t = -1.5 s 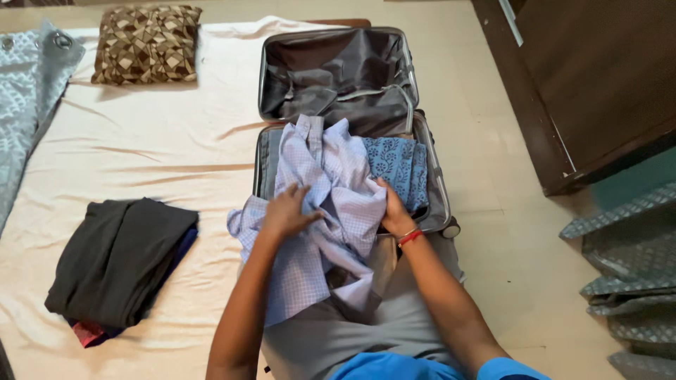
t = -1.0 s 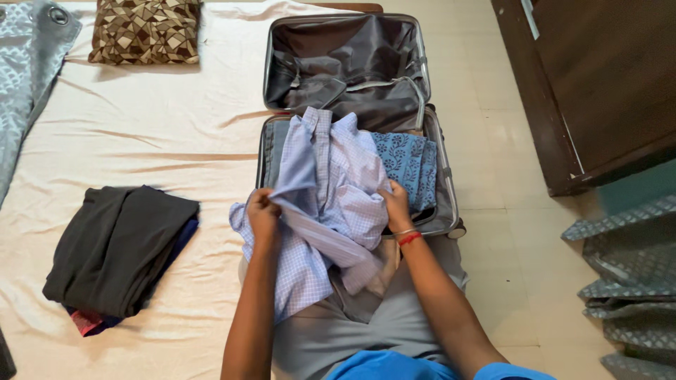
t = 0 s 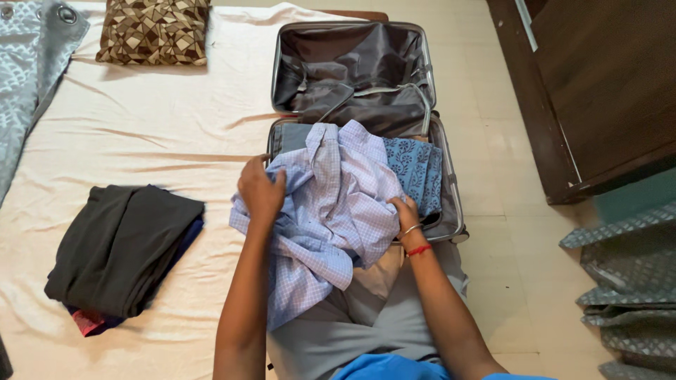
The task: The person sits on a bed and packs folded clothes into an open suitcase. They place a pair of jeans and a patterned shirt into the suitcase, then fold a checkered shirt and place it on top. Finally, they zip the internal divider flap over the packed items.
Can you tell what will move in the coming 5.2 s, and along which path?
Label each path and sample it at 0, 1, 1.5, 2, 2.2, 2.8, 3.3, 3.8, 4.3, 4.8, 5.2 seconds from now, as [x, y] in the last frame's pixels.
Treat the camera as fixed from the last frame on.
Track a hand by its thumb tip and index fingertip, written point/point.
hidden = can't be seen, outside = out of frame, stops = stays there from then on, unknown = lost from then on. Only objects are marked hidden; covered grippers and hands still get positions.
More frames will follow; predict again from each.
lavender checkered shirt: [325, 206] [330, 194] [347, 217] [341, 228] [344, 229] [341, 227] [340, 226] [341, 227] [342, 226] [342, 231] [340, 231]
left hand: [282, 171]/[266, 158] [246, 153]/[242, 139] [249, 165]/[252, 157] [329, 202]/[321, 186] [347, 211]/[329, 185] [320, 202]/[320, 206] [294, 194]/[303, 189] [316, 200]/[317, 195] [304, 199]/[311, 192] [309, 199]/[312, 197] [322, 206]/[329, 207]
right hand: [390, 200]/[386, 193] [467, 166]/[466, 162] [447, 161]/[444, 157] [384, 206]/[383, 188] [368, 215]/[373, 190] [385, 187]/[379, 191] [399, 183]/[392, 182] [382, 192]/[374, 189] [406, 189]/[400, 183] [392, 197]/[385, 195] [391, 193]/[381, 194]

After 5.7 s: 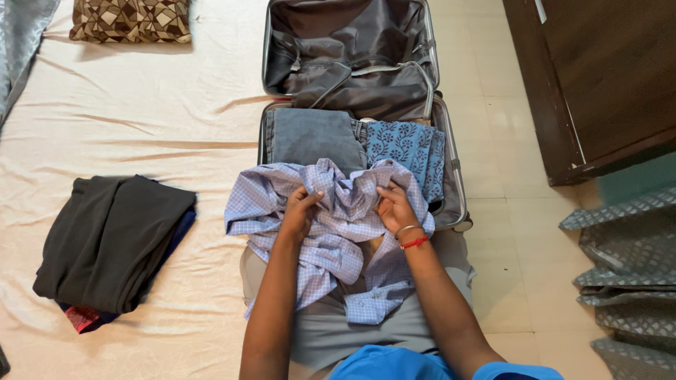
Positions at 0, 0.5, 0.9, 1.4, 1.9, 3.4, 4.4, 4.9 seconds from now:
left hand: [320, 196]/[322, 188] [326, 207]/[330, 199] [311, 192]/[315, 183] [293, 182]/[303, 177] [301, 183]/[309, 180] [340, 199]/[342, 198] [342, 202]/[333, 191] [337, 194]/[329, 191]
right hand: [380, 189]/[373, 178] [374, 202]/[372, 192] [387, 187]/[384, 177] [389, 184]/[379, 177] [384, 187]/[373, 184] [359, 198]/[353, 197] [366, 189]/[365, 198] [363, 193]/[370, 183]

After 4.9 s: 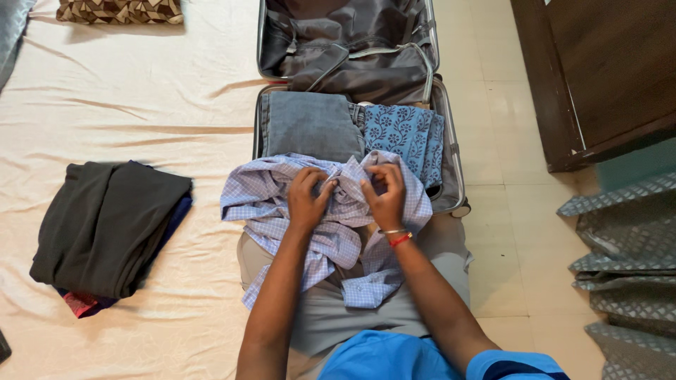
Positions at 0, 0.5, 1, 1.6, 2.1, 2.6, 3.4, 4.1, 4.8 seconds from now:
left hand: [334, 183]/[326, 180] [335, 196]/[332, 176] [321, 192]/[323, 175] [303, 180]/[302, 170] [287, 176]/[284, 173] [315, 183]/[305, 167] [289, 184]/[287, 174] [288, 182]/[284, 177] [297, 182]/[296, 174]
right hand: [360, 182]/[368, 171] [356, 184]/[359, 179] [362, 180]/[360, 177] [374, 170]/[374, 168] [381, 168]/[380, 164] [362, 188]/[365, 166] [375, 182]/[377, 173] [380, 183]/[382, 174] [369, 183]/[372, 174]

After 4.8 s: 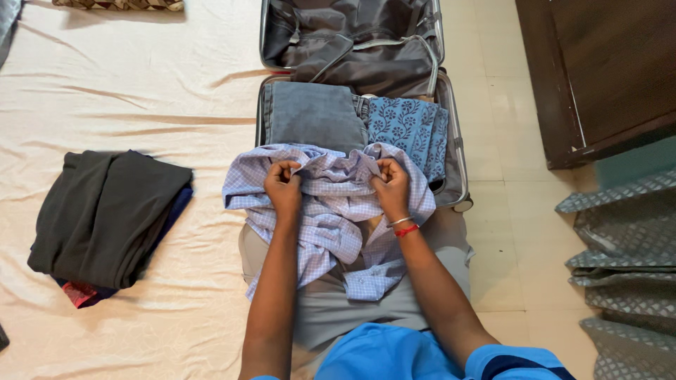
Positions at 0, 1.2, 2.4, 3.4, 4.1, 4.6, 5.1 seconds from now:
lavender checkered shirt: [333, 204] [334, 205] [333, 206] [334, 201] [325, 178] [332, 172] [332, 173]
left hand: [297, 176]/[296, 167] [311, 180]/[304, 161] [306, 179]/[304, 164] [309, 182]/[310, 164] [275, 133]/[259, 117] [274, 152]/[251, 129] [269, 134]/[261, 130]
right hand: [371, 177]/[373, 168] [364, 178]/[369, 167] [367, 177]/[369, 168] [364, 173]/[364, 166] [371, 138]/[384, 109] [393, 129]/[411, 112] [398, 142]/[403, 136]

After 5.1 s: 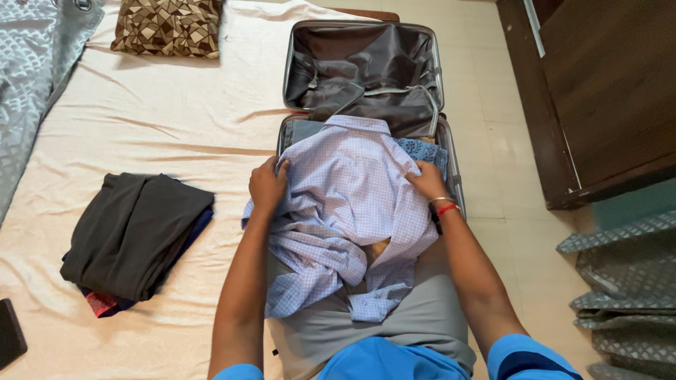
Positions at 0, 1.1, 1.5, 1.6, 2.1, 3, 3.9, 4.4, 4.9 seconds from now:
lavender checkered shirt: [343, 201] [341, 173] [339, 156] [339, 156] [345, 167] [341, 163] [345, 176] [346, 186] [345, 190]
left hand: [287, 162]/[280, 158] [270, 121]/[286, 97] [312, 152]/[313, 129] [333, 186]/[332, 167] [315, 228]/[318, 215] [315, 225]/[311, 208] [265, 198]/[271, 194] [248, 254]/[248, 241] [266, 267]/[269, 246]
right hand: [406, 174]/[411, 169] [425, 118]/[415, 107] [391, 134]/[389, 123] [373, 166]/[371, 159] [371, 207]/[368, 207] [343, 210]/[341, 195] [401, 218]/[388, 206] [415, 252]/[408, 224] [412, 257]/[404, 242]

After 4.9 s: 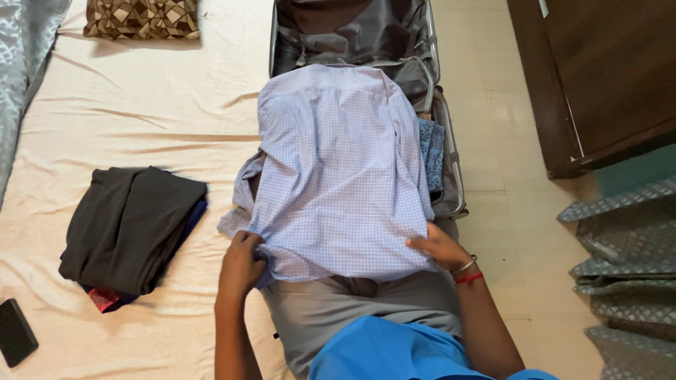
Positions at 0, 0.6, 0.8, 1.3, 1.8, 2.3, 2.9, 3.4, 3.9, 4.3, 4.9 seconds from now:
lavender checkered shirt: [338, 177] [332, 185] [329, 181] [326, 180] [332, 179] [332, 179] [335, 180] [337, 181] [337, 181] [336, 182] [315, 177]
left hand: [262, 261]/[263, 240] [204, 285]/[214, 282] [220, 262]/[229, 252] [409, 279]/[408, 252] [410, 282]/[412, 277] [395, 279]/[397, 271] [398, 289]/[398, 281] [395, 289]/[395, 281] [393, 290]/[392, 283] [388, 287]/[381, 281] [349, 284]/[354, 247]
right hand: [409, 242]/[401, 227] [419, 278]/[423, 275] [425, 235]/[429, 239] [405, 185]/[415, 185] [440, 163]/[438, 163] [446, 173]/[464, 154] [423, 199]/[430, 202] [436, 194]/[438, 197] [520, 174]/[501, 173] [505, 117]/[483, 113] [321, 15]/[302, 17]

